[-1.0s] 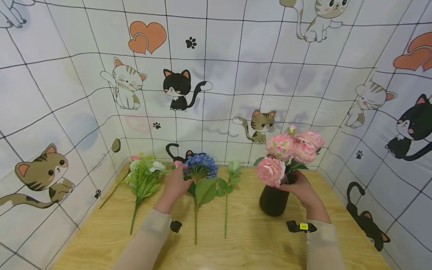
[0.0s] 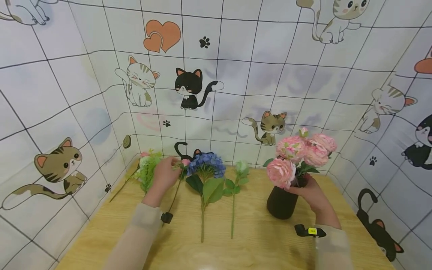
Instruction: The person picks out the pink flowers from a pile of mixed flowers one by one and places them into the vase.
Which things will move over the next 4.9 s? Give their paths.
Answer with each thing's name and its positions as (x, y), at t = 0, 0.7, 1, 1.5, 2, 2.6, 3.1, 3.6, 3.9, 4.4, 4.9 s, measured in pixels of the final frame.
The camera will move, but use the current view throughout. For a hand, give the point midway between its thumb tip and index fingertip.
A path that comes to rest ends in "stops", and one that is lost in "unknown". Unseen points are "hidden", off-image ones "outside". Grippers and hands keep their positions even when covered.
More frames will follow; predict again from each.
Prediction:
pink rose with short stem: (143, 157) (143, 157) (143, 157) (143, 157) (143, 157) (142, 157) (137, 162) (136, 161) (135, 156) (134, 147) (151, 139)
black vase with pink peonies: (282, 200) (282, 200) (282, 200) (282, 199) (282, 194) (281, 190) (280, 189) (279, 189) (279, 188) (274, 190) (274, 190)
left hand: (182, 164) (152, 167) (143, 170) (133, 178) (129, 183) (123, 189) (125, 194) (127, 194) (125, 192) (126, 185) (145, 177)
right hand: (294, 178) (293, 178) (293, 178) (293, 178) (294, 175) (293, 172) (293, 172) (294, 172) (295, 173) (306, 173) (338, 166)

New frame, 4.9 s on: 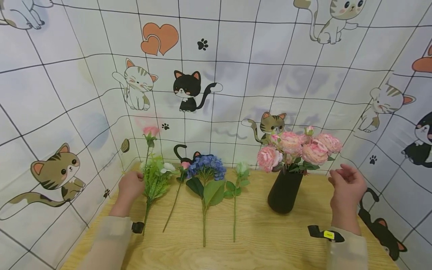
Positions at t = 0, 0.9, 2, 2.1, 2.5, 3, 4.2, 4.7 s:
pink rose with short stem: (150, 143) (176, 140) (205, 145) (207, 146) (220, 156) (237, 168) (246, 184) (254, 180)
left hand: (145, 181) (173, 182) (198, 193) (200, 195) (209, 204) (217, 213) (219, 215) (220, 215)
right hand: (339, 166) (323, 160) (280, 174) (274, 175) (251, 184) (237, 191) (234, 194) (242, 191)

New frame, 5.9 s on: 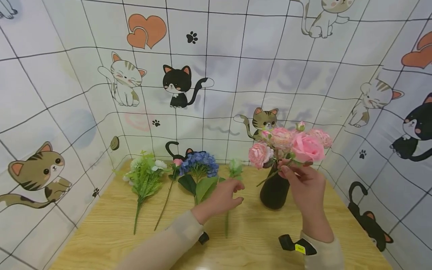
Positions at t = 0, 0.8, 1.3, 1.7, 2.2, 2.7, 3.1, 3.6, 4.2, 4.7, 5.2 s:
pink rose with short stem: (298, 154) (321, 153) (331, 156) (329, 156) (323, 154) (313, 152) (310, 153) (307, 155) (301, 157) stops
left hand: (248, 195) (272, 183) (276, 180) (277, 182) stops
right hand: (285, 166) (306, 159) (314, 157) (314, 156) (311, 156) (304, 156) (302, 158) (299, 161) (295, 165) (298, 165) (305, 168)

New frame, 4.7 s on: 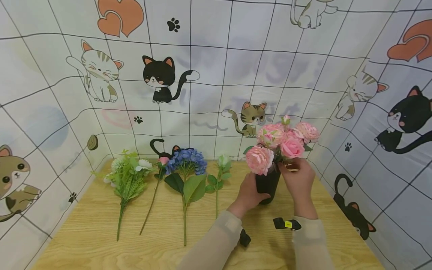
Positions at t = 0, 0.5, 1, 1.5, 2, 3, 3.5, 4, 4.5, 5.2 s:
left hand: (267, 181) (267, 180) (267, 180) (267, 180) (267, 180) (267, 181) (267, 180) (265, 180) (263, 186) (254, 189)
right hand: (287, 161) (294, 163) (291, 165) (281, 168) (275, 167) (273, 166) unknown

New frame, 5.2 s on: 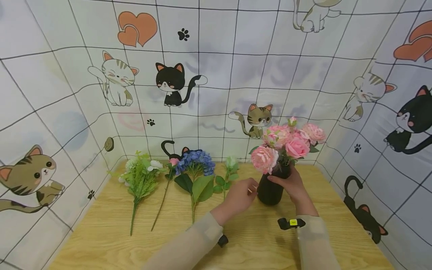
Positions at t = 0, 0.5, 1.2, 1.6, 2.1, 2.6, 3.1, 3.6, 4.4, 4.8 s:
pink rose with dark leaves: (169, 177) (169, 177) (169, 177) (169, 177) (169, 177) (169, 177) (169, 177) (171, 169) (180, 155) (182, 148)
black vase with pink peonies: (272, 187) (273, 187) (272, 187) (271, 187) (269, 185) (267, 183) (265, 181) (262, 180) stops
left hand: (261, 189) (247, 194) (218, 192) (201, 192) (175, 186) (168, 201) (163, 201) (164, 195) (177, 185) (184, 179)
right hand: (280, 167) (280, 167) (280, 167) (280, 165) (278, 166) (277, 165) (278, 166) (279, 166) (287, 169) (284, 177)

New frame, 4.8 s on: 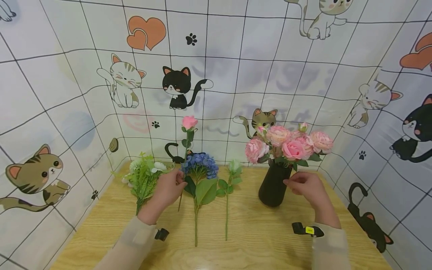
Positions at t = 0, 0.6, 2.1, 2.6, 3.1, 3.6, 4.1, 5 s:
pink rose with dark leaves: (186, 150) (200, 151) (234, 175) (238, 174) (251, 169) (276, 162) (306, 155) (335, 157)
left hand: (188, 182) (200, 188) (227, 212) (229, 212) (235, 218) (242, 213) (257, 202) (272, 183)
right hand: (288, 182) (259, 186) (230, 189) (234, 187) (247, 181) (270, 173) (295, 163) (318, 158)

